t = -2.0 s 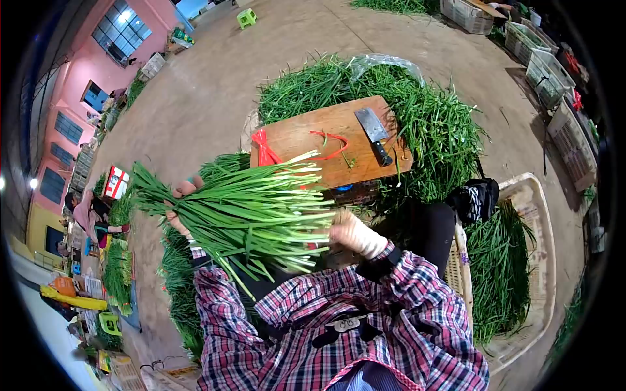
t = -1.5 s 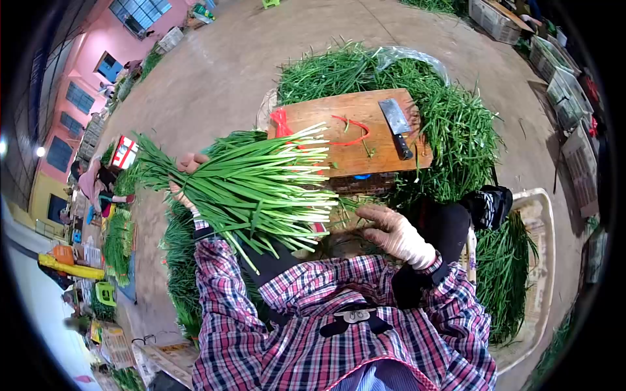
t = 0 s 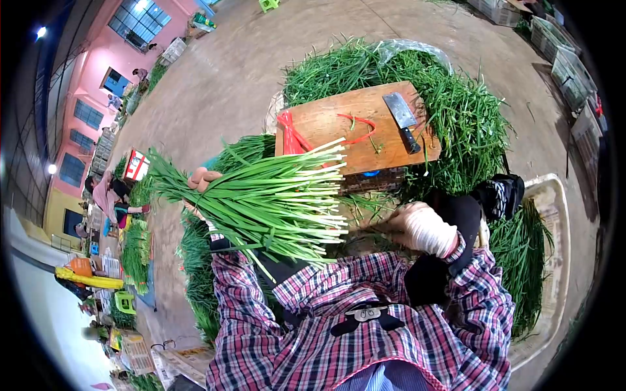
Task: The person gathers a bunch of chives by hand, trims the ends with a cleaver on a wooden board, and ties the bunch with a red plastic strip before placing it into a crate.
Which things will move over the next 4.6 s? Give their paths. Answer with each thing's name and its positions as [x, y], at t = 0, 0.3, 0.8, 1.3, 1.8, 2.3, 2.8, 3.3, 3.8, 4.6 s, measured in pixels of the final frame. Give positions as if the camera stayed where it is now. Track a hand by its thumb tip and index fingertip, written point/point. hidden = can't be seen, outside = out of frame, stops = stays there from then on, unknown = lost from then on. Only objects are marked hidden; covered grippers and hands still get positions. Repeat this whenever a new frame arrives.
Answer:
bunch of green chives: [256, 200] [263, 202] [263, 204] [265, 207] [268, 233] [256, 231] [288, 152] [342, 141] [318, 169] [261, 201]
left hand: [187, 192]/[194, 188] [187, 185]/[199, 186] [184, 185]/[192, 189] [188, 183]/[191, 194] [181, 218]/[182, 222] [177, 209]/[182, 213] [303, 137]/[295, 114] [345, 159]/[333, 110] [326, 155]/[337, 156] [191, 165]/[205, 163]
right hand: [391, 240]/[386, 228] [345, 211]/[345, 198] [370, 229]/[367, 238] [355, 196]/[348, 183] [370, 205]/[363, 192] [409, 185]/[401, 177] [318, 224]/[335, 144] [340, 178]/[330, 156] [327, 183]/[306, 159] [405, 181]/[401, 187]

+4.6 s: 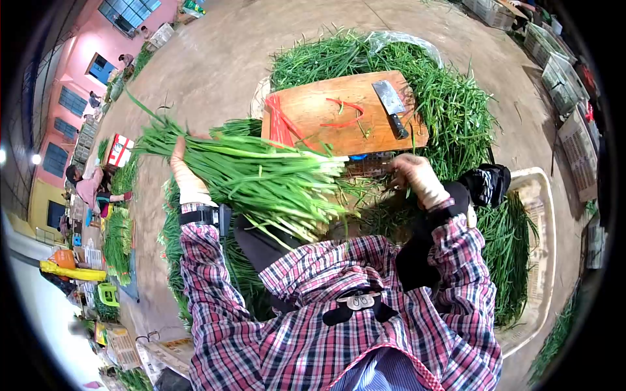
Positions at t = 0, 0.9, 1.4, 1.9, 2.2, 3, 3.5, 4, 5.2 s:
bunch of green chives: [250, 176] [234, 178] [242, 183] [247, 181] [253, 186] [242, 186] [243, 181] [236, 181] [243, 175]
left hand: [180, 136]/[194, 135] [166, 165]/[180, 160] [180, 162]/[193, 158] [188, 166]/[202, 161] [194, 173]/[208, 168] [180, 181]/[193, 172] [179, 176]/[195, 166] [168, 168]/[181, 162] [174, 179]/[187, 168]
right hand: [396, 160]/[392, 167] [387, 196]/[392, 188] [314, 175]/[313, 177] [320, 193]/[324, 176] [304, 179]/[305, 172] [315, 188]/[320, 176] [303, 182]/[301, 189] [369, 209]/[368, 201] [310, 196]/[307, 189]

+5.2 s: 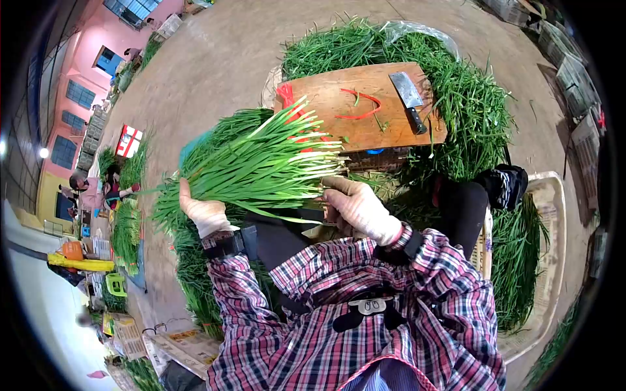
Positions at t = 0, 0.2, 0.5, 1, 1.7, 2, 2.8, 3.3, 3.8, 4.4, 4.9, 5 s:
bunch of green chives: [254, 171] [256, 172] [263, 168] [263, 170] [269, 177] [284, 177] [273, 175] [266, 177] [270, 177] [265, 179] [272, 174] [269, 175]
left hand: [180, 177]/[193, 164] [186, 183]/[199, 168] [196, 188]/[209, 173] [193, 189]/[207, 175] [195, 186]/[212, 173] [211, 175]/[228, 165] [197, 184]/[209, 170] [192, 186]/[205, 172] [190, 182]/[205, 168] [191, 167]/[203, 157] [195, 174]/[207, 161] [192, 178]/[208, 156]
right hand: [326, 198]/[322, 190] [320, 183]/[320, 176] [305, 182]/[302, 187] [390, 221]/[393, 213] [300, 219]/[300, 223] [324, 222]/[326, 215] [351, 191]/[354, 186] [390, 214]/[388, 204] [354, 183]/[341, 178] [382, 174]/[379, 161] [337, 234]/[344, 224] [353, 236]/[358, 230]

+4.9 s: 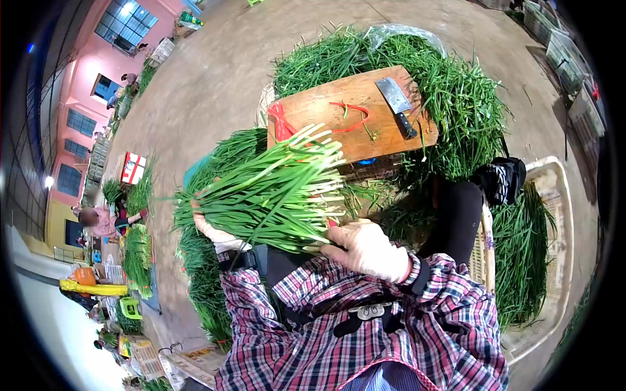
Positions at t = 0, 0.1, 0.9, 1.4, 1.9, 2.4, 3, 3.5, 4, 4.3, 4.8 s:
left hand: [194, 201]/[203, 189] [191, 205]/[204, 183] [191, 194]/[202, 183] [195, 182]/[204, 175] [193, 183]/[205, 175] [203, 176]/[215, 171] [193, 192]/[196, 178] [208, 190]/[216, 178] [194, 196]/[207, 192] [194, 198]/[200, 187] [184, 208]/[187, 196]
right hand: [325, 248]/[333, 238] [341, 249]/[347, 242] [327, 180]/[317, 163] [353, 186]/[346, 178] [354, 175]/[339, 178] [362, 186]/[355, 186] [402, 205]/[400, 199] [331, 201]/[333, 210] [370, 228]/[374, 208] [346, 222]/[347, 217] [399, 239]/[400, 227]

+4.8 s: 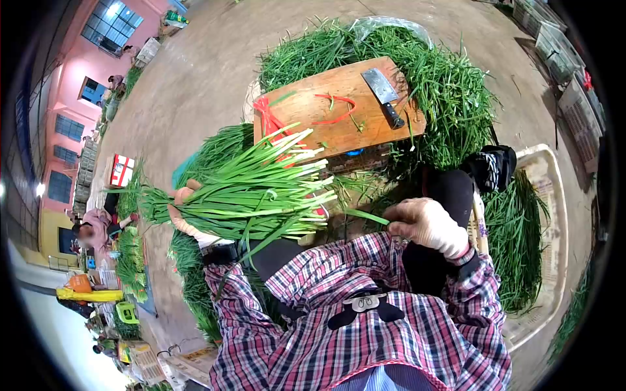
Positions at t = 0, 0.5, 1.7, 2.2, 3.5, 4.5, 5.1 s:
bunch of green chives: [246, 195] [245, 197] [238, 202] [241, 215] [247, 231] [247, 238] [237, 218]
left hand: [171, 206]/[173, 193] [166, 209]/[167, 193] [156, 214]/[156, 202] [152, 224]/[153, 216] [155, 231]/[162, 235] [168, 243]/[172, 243] [162, 223]/[168, 229]
right hand: [390, 228]/[390, 217] [312, 227]/[311, 247] [382, 229]/[383, 227] [336, 199]/[326, 182] [329, 210]/[310, 190] [312, 223]/[300, 199] [319, 153]/[312, 154]

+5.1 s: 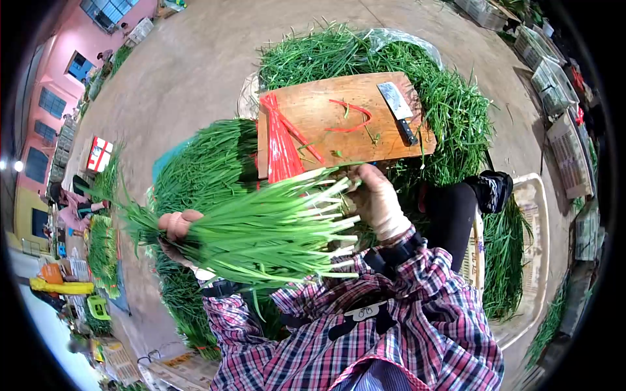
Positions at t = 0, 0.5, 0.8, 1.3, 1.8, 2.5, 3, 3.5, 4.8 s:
bunch of green chives: [254, 230] [254, 219] [250, 207] [282, 197] [283, 188] [263, 181] [269, 178] [281, 176] [268, 183]
left hand: [163, 233]/[170, 240] [165, 219]/[175, 198] [169, 229]/[183, 208] [187, 191]/[207, 173] [185, 189]/[206, 169] [179, 194]/[194, 175] [176, 189]/[197, 171] [175, 187]/[197, 164] [168, 187]/[190, 162]
right hand: [362, 169]/[352, 168] [332, 226]/[322, 194] [406, 223]/[399, 228] [402, 205]/[390, 200] [395, 174]/[380, 161] [409, 196]/[401, 190] [370, 221]/[358, 207] [373, 234]/[350, 216] [344, 219]/[338, 212]

